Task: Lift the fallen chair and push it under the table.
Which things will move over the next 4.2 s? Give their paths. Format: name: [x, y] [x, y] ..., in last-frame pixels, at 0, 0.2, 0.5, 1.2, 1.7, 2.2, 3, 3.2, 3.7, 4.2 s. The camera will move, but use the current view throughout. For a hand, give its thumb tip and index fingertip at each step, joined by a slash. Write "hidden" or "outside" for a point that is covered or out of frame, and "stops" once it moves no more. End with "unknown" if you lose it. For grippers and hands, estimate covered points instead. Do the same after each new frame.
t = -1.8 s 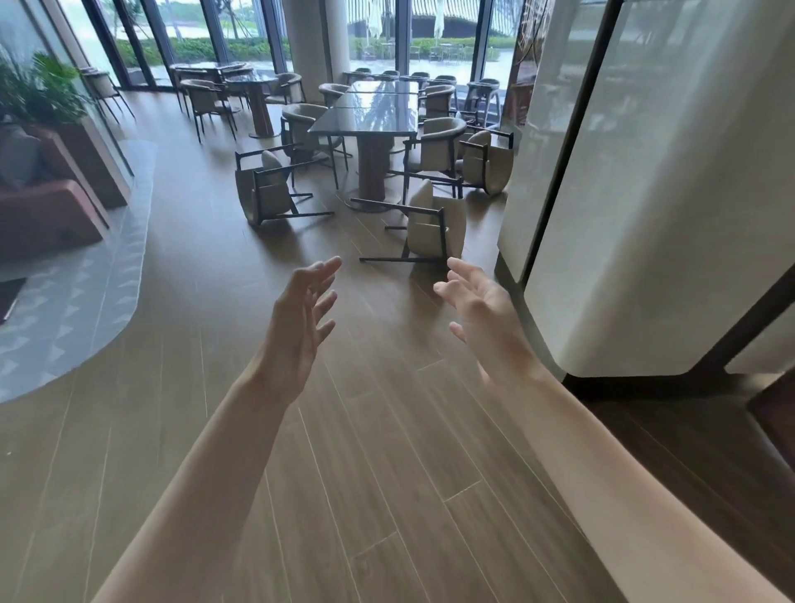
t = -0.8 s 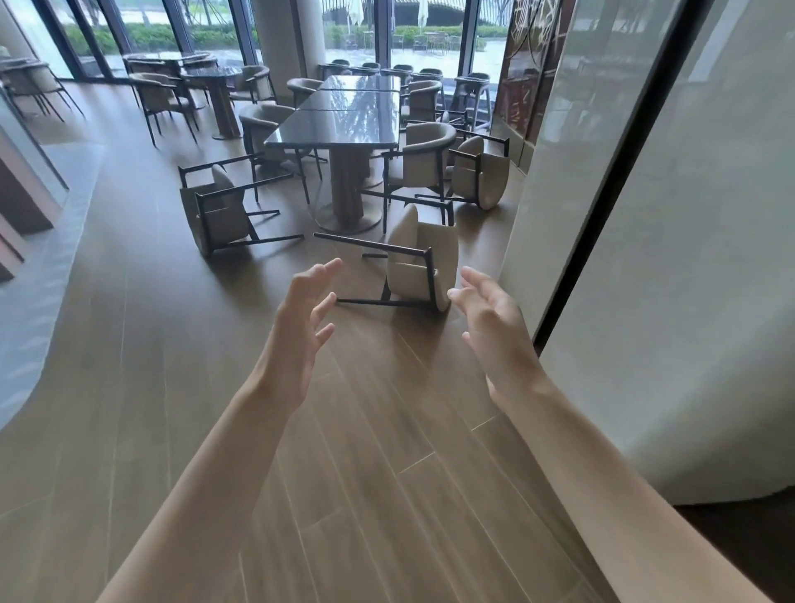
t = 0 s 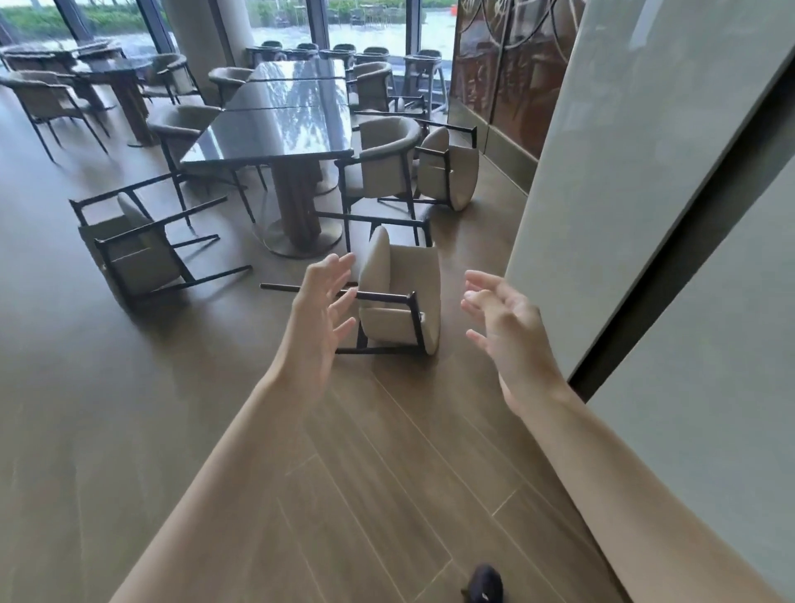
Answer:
left hand: [341, 257]/[362, 245] [394, 204]/[403, 203] [436, 155]/[431, 162] [414, 115]/[412, 126] [424, 131]/[424, 137] [430, 192]/[433, 195] unknown
right hand: [472, 287]/[462, 266] [481, 238]/[473, 221] [487, 186]/[480, 176] [449, 144]/[445, 138] [454, 149]/[451, 144] [446, 209]/[445, 204] [434, 313]/[439, 313] [430, 322]/[440, 324] [427, 325]/[434, 338] [426, 321]/[429, 333]

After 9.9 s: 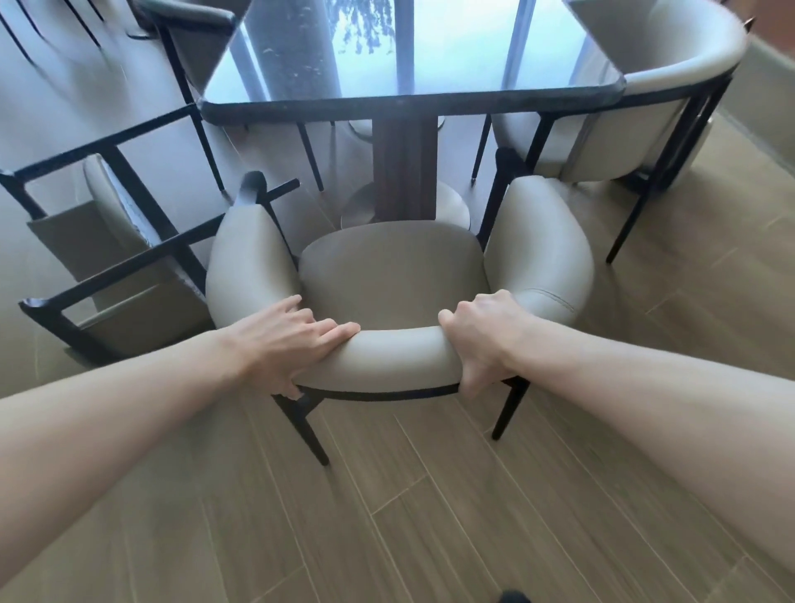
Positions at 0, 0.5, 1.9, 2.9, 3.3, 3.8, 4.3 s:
beige armchair with black frame: [395, 292] [396, 265] [402, 239] [404, 230] [413, 239] stops
left hand: [305, 393]/[361, 318] [304, 308]/[355, 257] [361, 277]/[395, 225] [367, 270]/[398, 214] [374, 141]/[382, 96] outside unknown
right hand: [466, 388]/[464, 336] [439, 329]/[437, 276] [473, 277]/[453, 226] [471, 269]/[453, 220] [381, 132]/[396, 102] outside unknown

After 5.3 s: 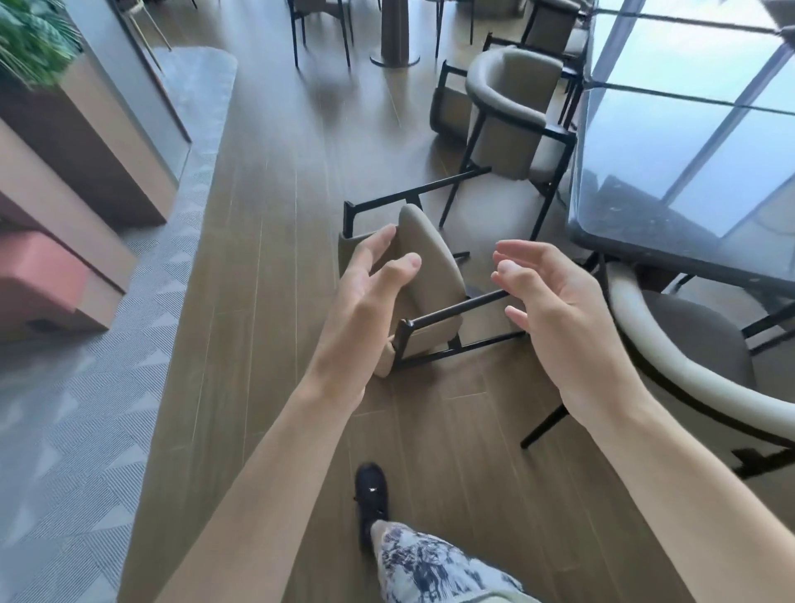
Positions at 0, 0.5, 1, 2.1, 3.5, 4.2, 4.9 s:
left hand: [410, 256]/[401, 213] [314, 129]/[324, 118] [230, 66]/[258, 67] [155, 14]/[192, 16] [314, 82]/[333, 85] [344, 214]/[356, 224] [342, 292]/[344, 306]
right hand: [498, 253]/[485, 237] [376, 143]/[374, 138] [299, 103]/[299, 98] [204, 44]/[209, 39] [309, 103]/[317, 96] [346, 233]/[353, 234] [356, 318]/[353, 329]

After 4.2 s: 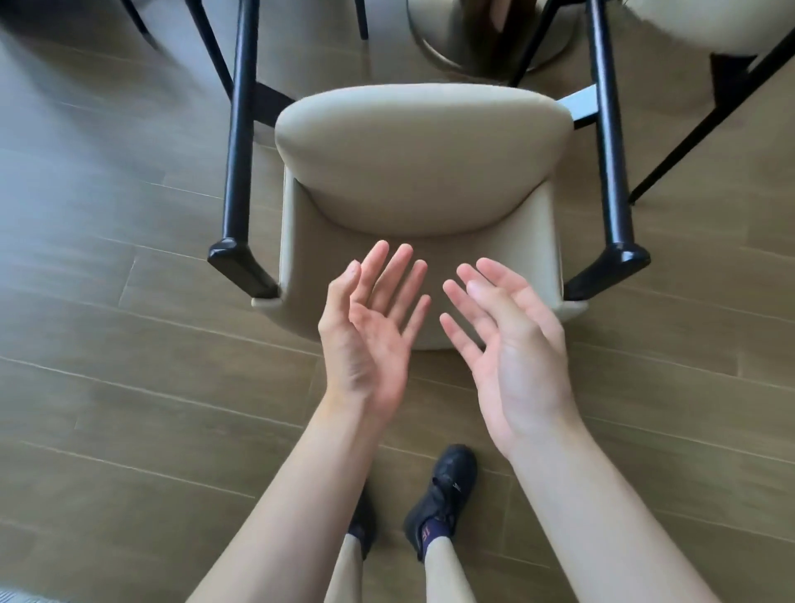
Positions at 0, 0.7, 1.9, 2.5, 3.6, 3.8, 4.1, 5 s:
beige armchair with black frame: [420, 211] [420, 211] [411, 257] [403, 244] [413, 121] [417, 109] [418, 58] [414, 70]
left hand: [366, 269]/[392, 250] [369, 348]/[376, 352] [375, 331]/[372, 341] [349, 352]/[349, 380] [326, 258]/[325, 297] [321, 234]/[320, 276] [319, 198]/[309, 240] [348, 262]/[400, 191]
right hand: [465, 288]/[469, 269] [425, 341]/[431, 351] [435, 331]/[441, 342] [434, 356]/[441, 381] [452, 387]/[438, 306] [443, 333]/[428, 251] [448, 284]/[431, 197] [481, 281]/[457, 197]

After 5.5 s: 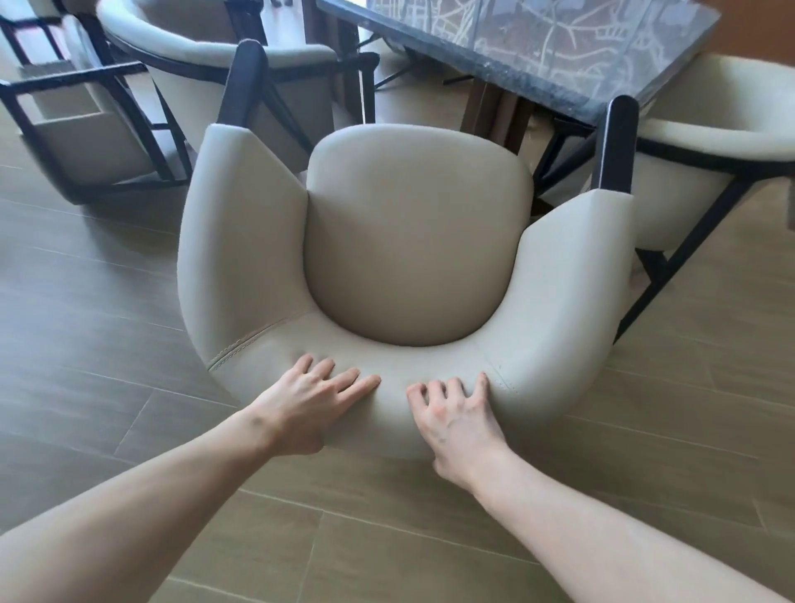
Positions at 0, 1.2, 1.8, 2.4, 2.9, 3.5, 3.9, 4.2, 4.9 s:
beige armchair with black frame: [412, 274] [392, 213] [374, 188] [380, 175] [372, 163] [383, 143] [396, 134] stops
left hand: [312, 428]/[370, 372] [283, 297]/[329, 247] [288, 265]/[344, 218] [290, 250]/[345, 212] [279, 207]/[336, 187] [298, 178]/[354, 157] [315, 177]/[372, 157] stops
right hand: [448, 450]/[425, 389] [361, 343]/[389, 278] [368, 310]/[398, 251] [384, 303]/[401, 245] [361, 267]/[389, 228] [374, 230]/[395, 192] [395, 222]/[415, 182] [398, 224]/[417, 182] [388, 224]/[410, 186]

